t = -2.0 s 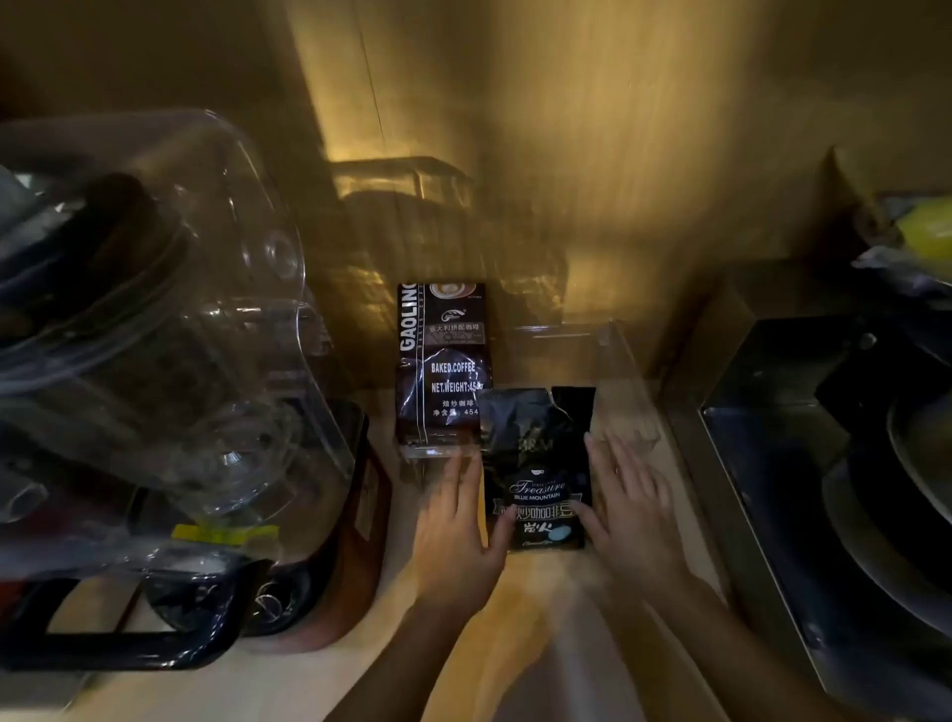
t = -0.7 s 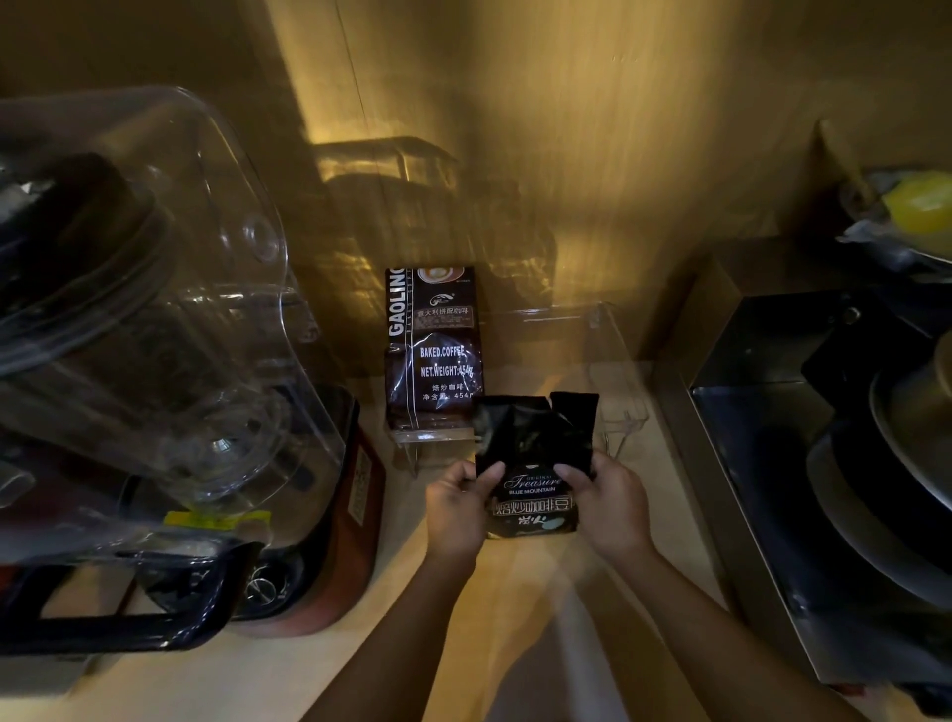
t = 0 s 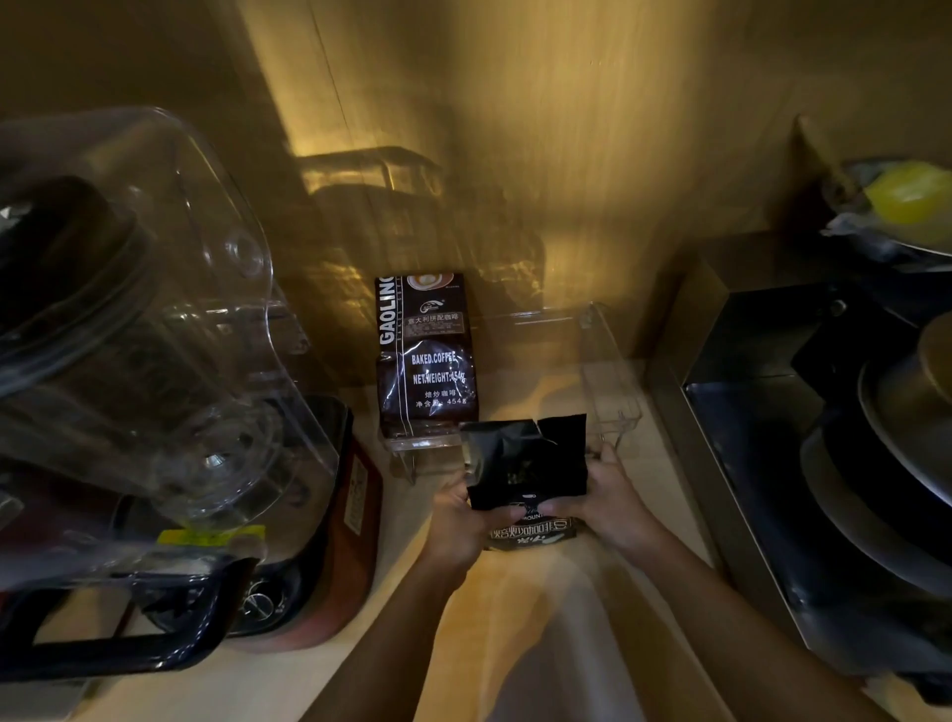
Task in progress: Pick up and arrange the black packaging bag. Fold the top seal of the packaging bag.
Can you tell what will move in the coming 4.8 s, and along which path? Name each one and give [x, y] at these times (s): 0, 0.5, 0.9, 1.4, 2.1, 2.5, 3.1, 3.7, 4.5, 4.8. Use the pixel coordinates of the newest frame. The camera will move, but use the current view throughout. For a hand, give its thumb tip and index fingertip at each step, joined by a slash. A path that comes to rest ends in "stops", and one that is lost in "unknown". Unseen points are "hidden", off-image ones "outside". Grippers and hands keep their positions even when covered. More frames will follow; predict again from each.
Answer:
black coffee bag: [527, 481] [529, 491] [528, 489] [520, 490] [522, 493] [516, 501] [507, 505] [512, 513] [542, 516] [539, 515]
left hand: [520, 516]/[514, 484] [524, 510]/[521, 490] [502, 464]/[505, 447] [522, 487]/[497, 441] [482, 454]/[504, 459] [504, 496]/[483, 473] [485, 487]/[473, 477] [476, 477]/[449, 471] [530, 484]/[542, 478] [524, 485]/[529, 490]
right hand: [535, 510]/[546, 468] [526, 508]/[530, 475] [539, 474]/[544, 450] [525, 490]/[528, 453] [552, 445]/[538, 459] [541, 485]/[541, 462] [535, 499]/[550, 435] [542, 488]/[538, 478] [551, 474]/[545, 474] [551, 474]/[564, 484]

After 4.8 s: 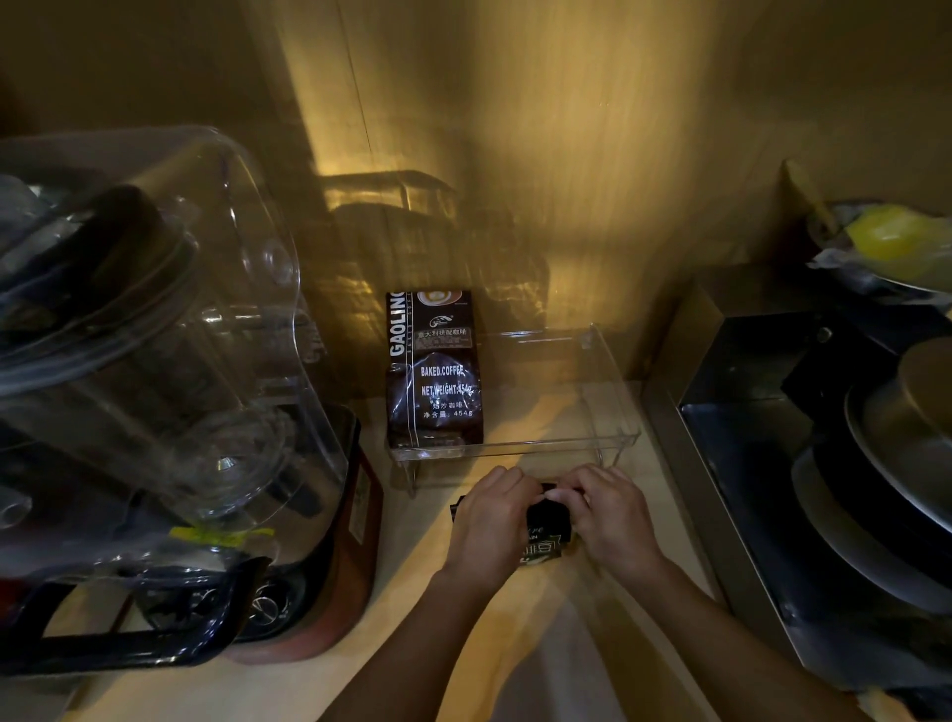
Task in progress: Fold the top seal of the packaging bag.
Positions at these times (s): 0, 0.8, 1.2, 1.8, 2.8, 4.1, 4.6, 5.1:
black coffee bag: [543, 525] [539, 522] [529, 527] [514, 521] [496, 523] [511, 518] [510, 515] [528, 521]
left hand: [528, 496]/[533, 501] [526, 485]/[512, 503] [518, 490]/[508, 506] [488, 485]/[486, 490] [477, 478]/[473, 486] [467, 487]/[468, 493] [461, 481]/[463, 490] [515, 490]/[527, 488]
right hand: [554, 486]/[567, 496] [552, 486]/[548, 488] [538, 486]/[534, 494] [530, 479]/[526, 482] [507, 482]/[501, 488] [543, 471]/[536, 475] [561, 467]/[560, 470] [547, 478]/[542, 479]

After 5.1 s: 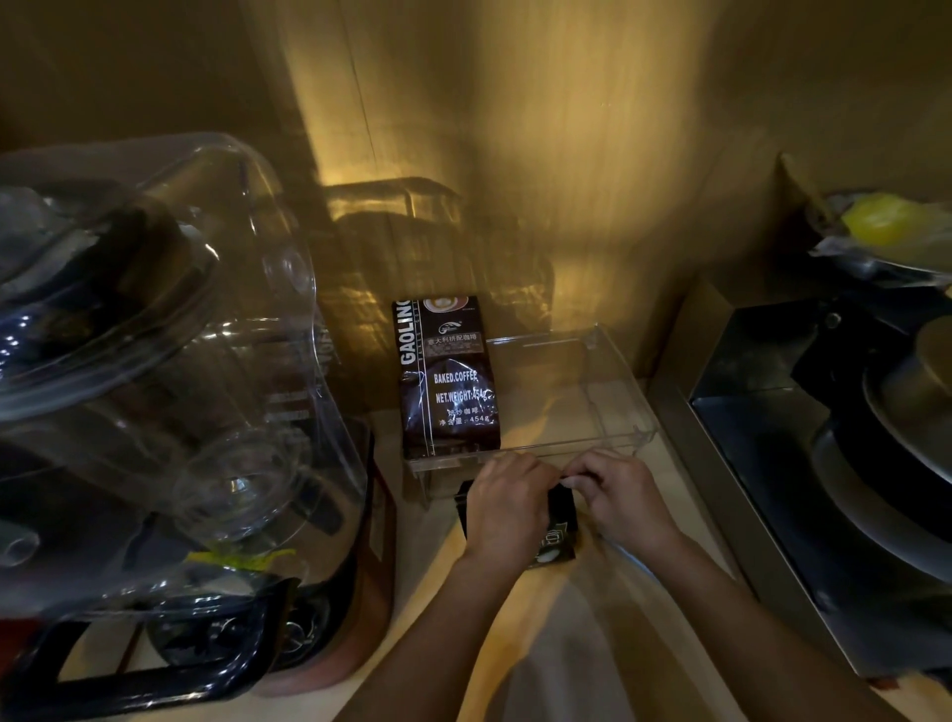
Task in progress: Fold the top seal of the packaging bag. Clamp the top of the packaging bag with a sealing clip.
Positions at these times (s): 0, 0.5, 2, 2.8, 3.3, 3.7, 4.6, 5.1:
black coffee bag: [555, 524] [541, 527] [529, 532] [558, 534] [556, 530] [542, 536] [534, 533] [532, 531]
light blue sealing clip: [634, 560] [634, 560] [634, 560] [634, 560] [644, 557] [651, 516] [623, 481] [639, 477]
left hand: [539, 494]/[552, 490] [511, 496]/[510, 497] [475, 498]/[481, 499] [563, 484]/[554, 487] [552, 489]/[564, 477] [540, 484]/[565, 468] [549, 467]/[552, 476] [537, 465]/[537, 479]
right hand: [569, 479]/[566, 481] [586, 477]/[590, 484] [560, 481]/[582, 493] [611, 501]/[608, 497] [641, 560]/[637, 551] [640, 530]/[631, 522] [614, 518]/[600, 487] [617, 511]/[630, 511]

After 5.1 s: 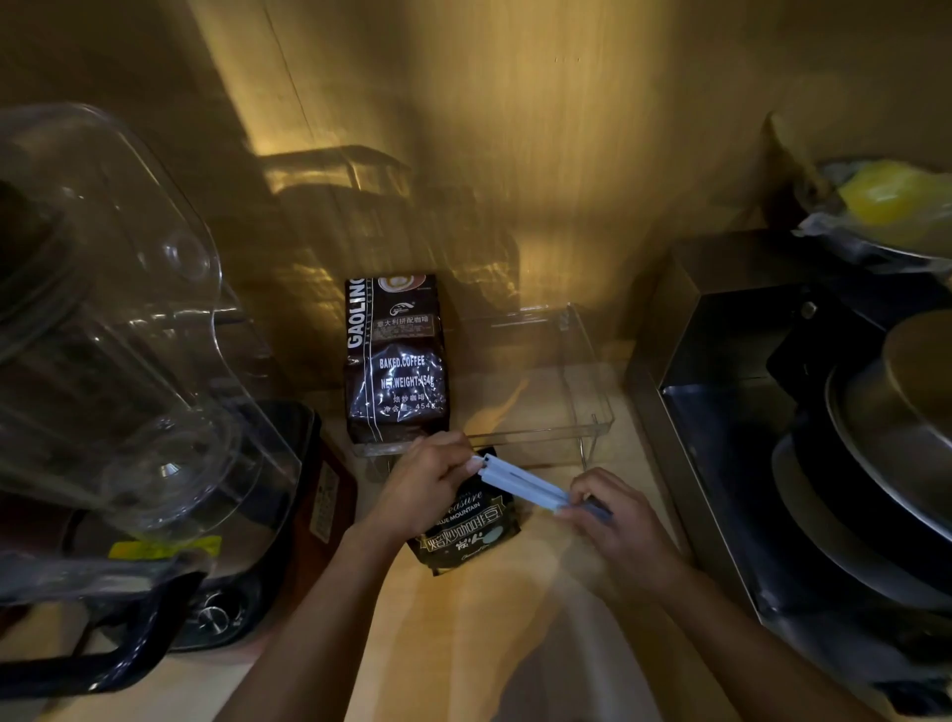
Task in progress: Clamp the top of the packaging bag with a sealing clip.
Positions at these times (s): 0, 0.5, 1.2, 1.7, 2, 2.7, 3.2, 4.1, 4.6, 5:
black coffee bag: [469, 524] [470, 527] [483, 532] [485, 527] [493, 524] stops
light blue sealing clip: [538, 490] [542, 495] [542, 480] [535, 476] [527, 478] [506, 485] [489, 481] stops
left hand: [479, 457]/[480, 470] [481, 461]/[484, 471] [480, 484]/[482, 478] [471, 477]/[471, 482] [476, 479]/[479, 483] [480, 483]/[487, 486] [480, 479]/[482, 477] [494, 474]/[499, 478] [493, 489]/[483, 461] [494, 482]/[482, 461]
right hand: [556, 507]/[569, 508] [555, 529]/[562, 519] [563, 492]/[543, 445] [559, 479]/[551, 463] [548, 484]/[541, 466] [502, 486]/[500, 474] [489, 487]/[484, 469] [508, 482]/[503, 467] stops

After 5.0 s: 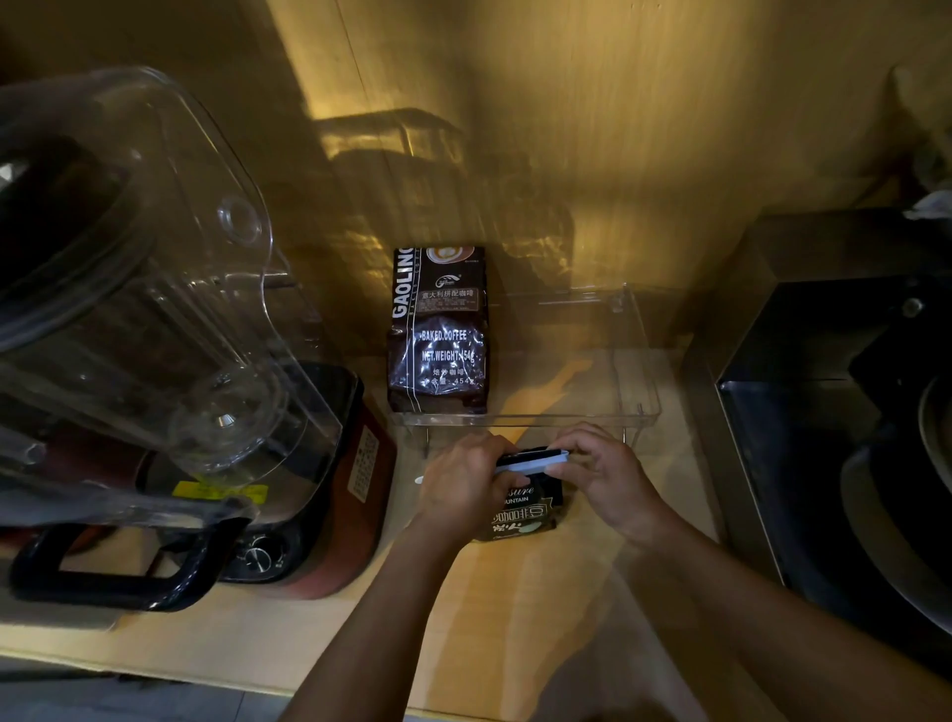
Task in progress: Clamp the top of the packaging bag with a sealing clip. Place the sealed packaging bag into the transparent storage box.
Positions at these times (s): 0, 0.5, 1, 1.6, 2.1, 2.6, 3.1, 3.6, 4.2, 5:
black coffee bag: [524, 503] [524, 503] [515, 503] [514, 502] [507, 503] [501, 508] [500, 507] [513, 507] [531, 501] [549, 426]
light blue sealing clip: [516, 466] [518, 469] [514, 467] [509, 471] [505, 469] [502, 470] [504, 468] [509, 472] [532, 488] [549, 370]
left hand: [526, 464]/[516, 441] [522, 462]/[518, 448] [499, 465]/[495, 453] [487, 471]/[483, 456] [480, 476]/[471, 455] [479, 474]/[472, 461] [472, 472]/[470, 463] [489, 480]/[474, 468] [523, 555]/[512, 487] [512, 486]/[492, 415]
right hand: [547, 466]/[543, 453] [532, 470]/[529, 451] [532, 468]/[535, 455] [530, 468]/[533, 455] [506, 470]/[515, 455] [488, 475]/[498, 461] [501, 473]/[505, 467] [493, 483]/[501, 458] [556, 550]/[537, 481] [565, 501]/[553, 421]

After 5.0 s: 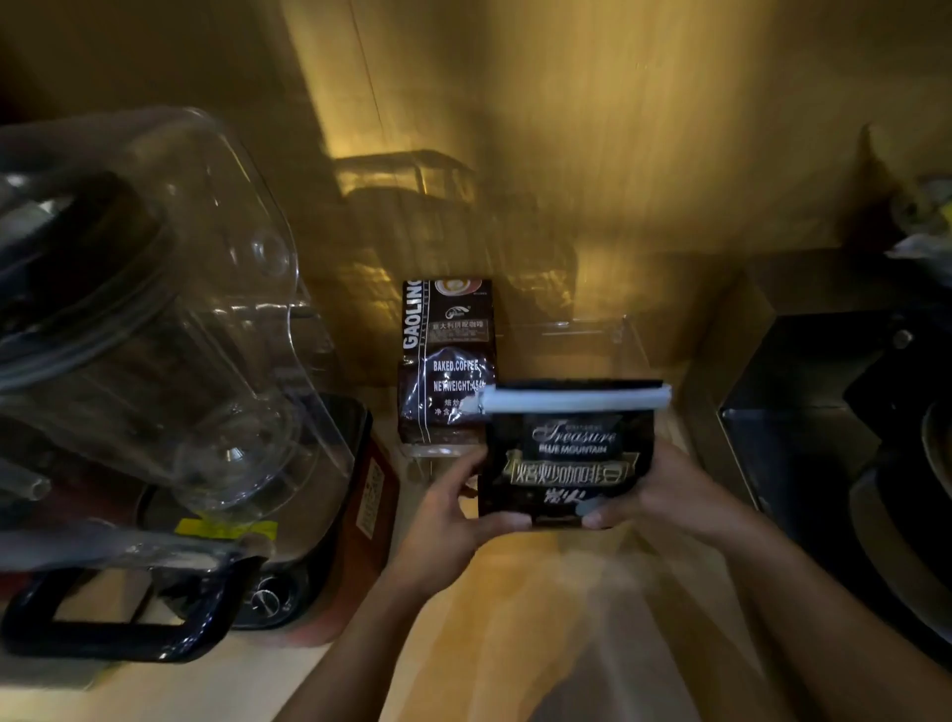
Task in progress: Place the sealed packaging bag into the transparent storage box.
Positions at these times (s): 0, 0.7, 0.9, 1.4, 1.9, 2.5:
black coffee bag: [568, 456] [597, 318] [579, 331] [561, 320] [555, 299] [555, 296]
light blue sealing clip: [567, 399] [600, 249] [570, 279] [554, 277] [547, 254] [549, 251]
left hand: [534, 517]/[510, 445] [552, 351]/[537, 302] [562, 349]/[541, 307] [565, 338]/[516, 312] [552, 314]/[509, 293] [579, 312]/[518, 286]
right hand: [588, 531]/[571, 450] [603, 376]/[621, 324] [591, 382]/[604, 332] [581, 364]/[592, 311] [576, 337]/[583, 312] [594, 346]/[596, 335]

